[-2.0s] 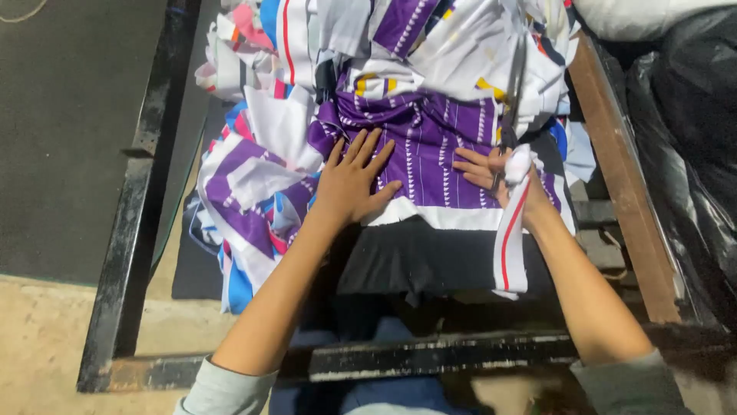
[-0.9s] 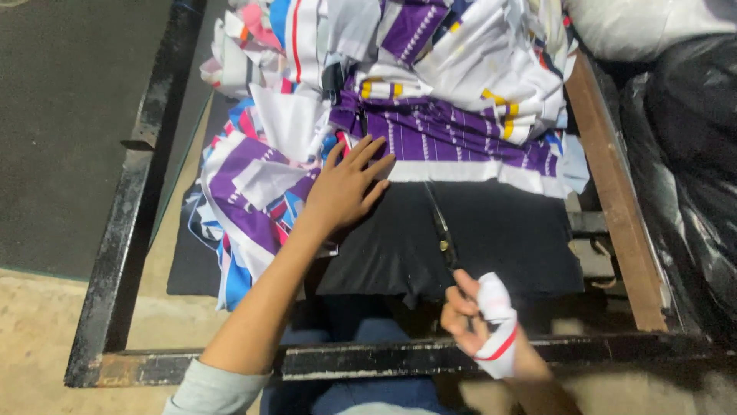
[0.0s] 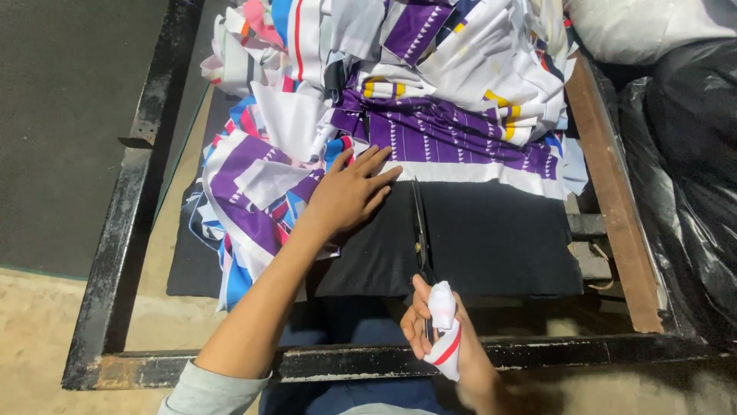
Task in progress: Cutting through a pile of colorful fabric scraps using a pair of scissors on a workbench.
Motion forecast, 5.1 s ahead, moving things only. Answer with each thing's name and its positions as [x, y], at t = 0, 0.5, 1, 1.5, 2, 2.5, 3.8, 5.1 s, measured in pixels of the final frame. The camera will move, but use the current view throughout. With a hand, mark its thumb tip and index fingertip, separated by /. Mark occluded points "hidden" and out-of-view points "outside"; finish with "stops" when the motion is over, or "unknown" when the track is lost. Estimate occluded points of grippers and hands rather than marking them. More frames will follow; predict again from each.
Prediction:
black scissors with cloth-wrapped handle: [420, 248] [417, 240] [413, 230] [412, 225] [411, 225] [413, 225] [413, 220] [416, 214]
left hand: [388, 190]/[401, 168] [389, 190]/[402, 169] [390, 188]/[402, 168] [390, 188]/[401, 169] [391, 185]/[394, 169] [395, 183]/[395, 173] stops
right hand: [430, 281]/[429, 324] [433, 280]/[426, 312] [407, 261]/[421, 304] [407, 255]/[418, 295] [407, 259]/[412, 292] [416, 257]/[415, 290] [421, 254]/[415, 282] [421, 241]/[425, 278]

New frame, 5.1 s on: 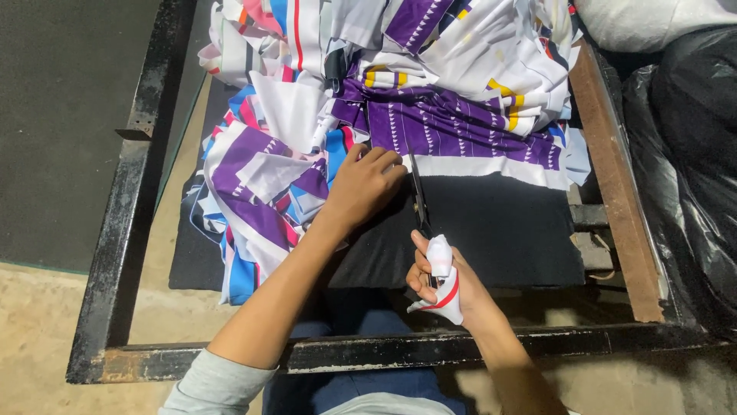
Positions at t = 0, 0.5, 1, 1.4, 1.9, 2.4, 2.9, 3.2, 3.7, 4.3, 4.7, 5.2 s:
black scissors with cloth-wrapped handle: [419, 209] [421, 211] [421, 209] [444, 248] [498, 104] [502, 114] [482, 110] [474, 115] [468, 125] [424, 154] [422, 153] [409, 156]
purple patterned fabric with white border: [447, 133] [447, 133] [448, 134] [449, 139] [454, 139] [457, 140] [469, 141] stops
left hand: [401, 174]/[400, 173] [397, 178]/[393, 154] [397, 178]/[394, 154] [381, 166]/[382, 150] [394, 180]/[394, 149] [401, 183]/[398, 164] [382, 172]/[396, 159] [413, 185]/[415, 160] [418, 181]/[407, 157] [401, 161]/[400, 134] [380, 137]/[382, 122] [367, 129]/[367, 124]
right hand: [424, 235]/[428, 272] [429, 241]/[429, 272] [425, 236]/[429, 271] [477, 287]/[480, 330] [475, 120]/[470, 150] [472, 152]/[465, 172] [460, 150]/[457, 170] [494, 152]/[490, 188] [444, 176]/[462, 196] [456, 184]/[464, 189] [455, 183]/[466, 183] [449, 178]/[459, 177]

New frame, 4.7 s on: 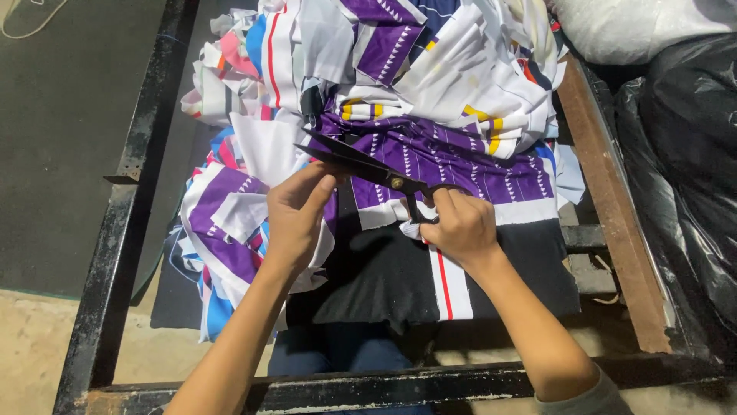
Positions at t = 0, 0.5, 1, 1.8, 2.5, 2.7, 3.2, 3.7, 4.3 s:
black scissors with cloth-wrapped handle: [395, 182] [385, 185] [392, 178] [464, 136] [445, 271] [427, 300] [411, 285] [399, 277] [401, 273]
purple patterned fabric with white border: [440, 169] [440, 169] [440, 168] [435, 175] [426, 178] stops
left hand: [336, 176]/[340, 161] [325, 169]/[327, 162] [320, 168]/[332, 164] [366, 223]/[374, 189] [381, 222]/[380, 179] stops
right hand: [430, 211]/[441, 211] [427, 205]/[437, 204] [426, 204]/[439, 199] [445, 179]/[450, 196] [476, 316]/[473, 342] [462, 340]/[451, 382] [428, 321]/[428, 365] [398, 314]/[409, 362] [413, 309]/[415, 350]

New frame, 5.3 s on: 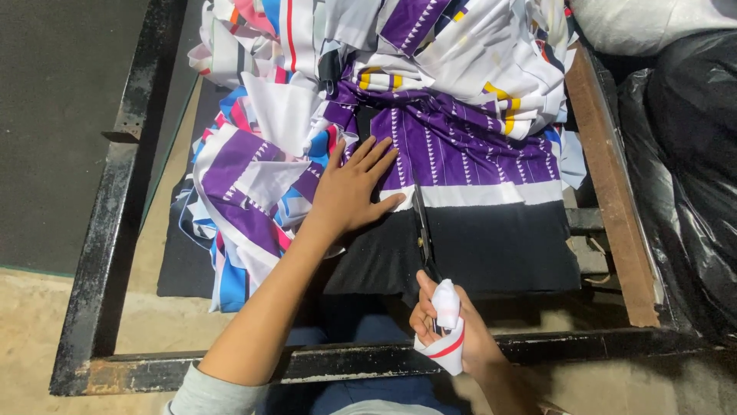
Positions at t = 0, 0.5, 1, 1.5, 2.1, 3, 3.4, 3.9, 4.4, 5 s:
black scissors with cloth-wrapped handle: [423, 242] [421, 241] [421, 237] [421, 234] [420, 229] [512, 118] [503, 130] [533, 154] [447, 278] [440, 254]
purple patterned fabric with white border: [450, 151] [449, 151] [448, 150] [448, 149] [449, 149] [452, 151] [463, 152] [461, 158] stops
right hand: [427, 277]/[434, 320] [428, 276]/[431, 317] [419, 275]/[430, 316] [416, 268]/[427, 310] [413, 263]/[426, 303] [488, 151]/[484, 184] [484, 165]/[480, 192] [520, 184]/[525, 224] [480, 315]/[474, 356] [455, 287]/[458, 331]

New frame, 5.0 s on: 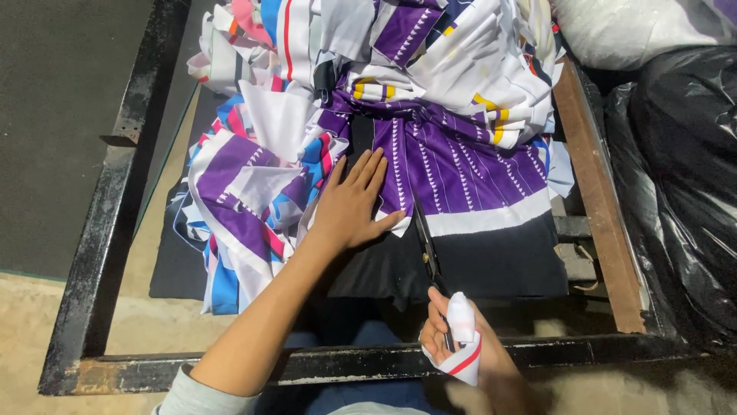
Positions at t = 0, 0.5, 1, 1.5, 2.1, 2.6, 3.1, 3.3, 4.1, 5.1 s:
black scissors with cloth-wrapped handle: [428, 258] [426, 257] [423, 251] [422, 248] [422, 244] [420, 241] [418, 238] [416, 235] [417, 229] [501, 147]
left hand: [405, 212]/[385, 157] [406, 213]/[385, 156] [405, 214]/[385, 158] [405, 214]/[384, 159] [404, 215]/[383, 159] [404, 215]/[384, 158] [403, 215]/[383, 159] [403, 215]/[383, 159] [403, 215]/[383, 158] [373, 185]/[375, 169]
right hand: [443, 292]/[445, 335] [426, 289]/[443, 334] [427, 284]/[436, 326] [428, 281]/[437, 321] [425, 278]/[434, 320] [425, 275]/[437, 314] [421, 269]/[432, 308] [418, 266]/[431, 300] [414, 259]/[427, 299] [482, 190]/[472, 216]

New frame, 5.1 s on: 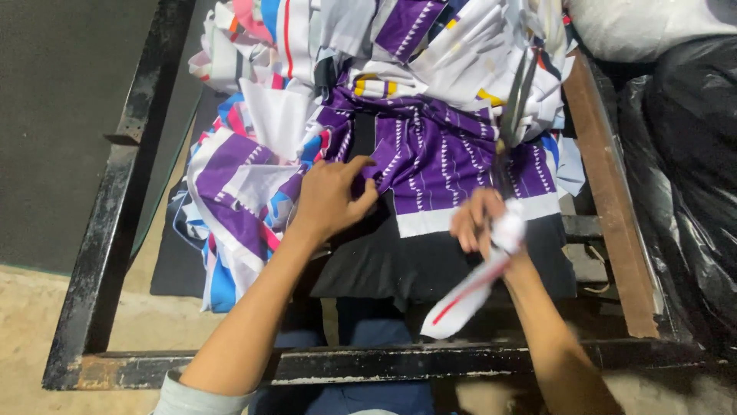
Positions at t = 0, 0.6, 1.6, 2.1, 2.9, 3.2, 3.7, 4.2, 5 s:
black scissors with cloth-wrapped handle: [504, 144] [523, 149] [510, 141] [496, 145] [512, 140] [528, 165] [454, 280] [445, 265] [447, 267]
left hand: [372, 184]/[375, 168] [415, 217]/[387, 221] [367, 180]/[372, 183] [415, 189]/[416, 159] [423, 197]/[404, 149] [421, 201]/[390, 149] stops
right hand: [485, 189]/[475, 216] [492, 176]/[491, 205] [482, 171]/[470, 197] [467, 178]/[470, 201] [480, 168]/[480, 194] [508, 206]/[512, 242] [476, 321]/[491, 350] [452, 300]/[474, 341] [456, 304]/[480, 342]

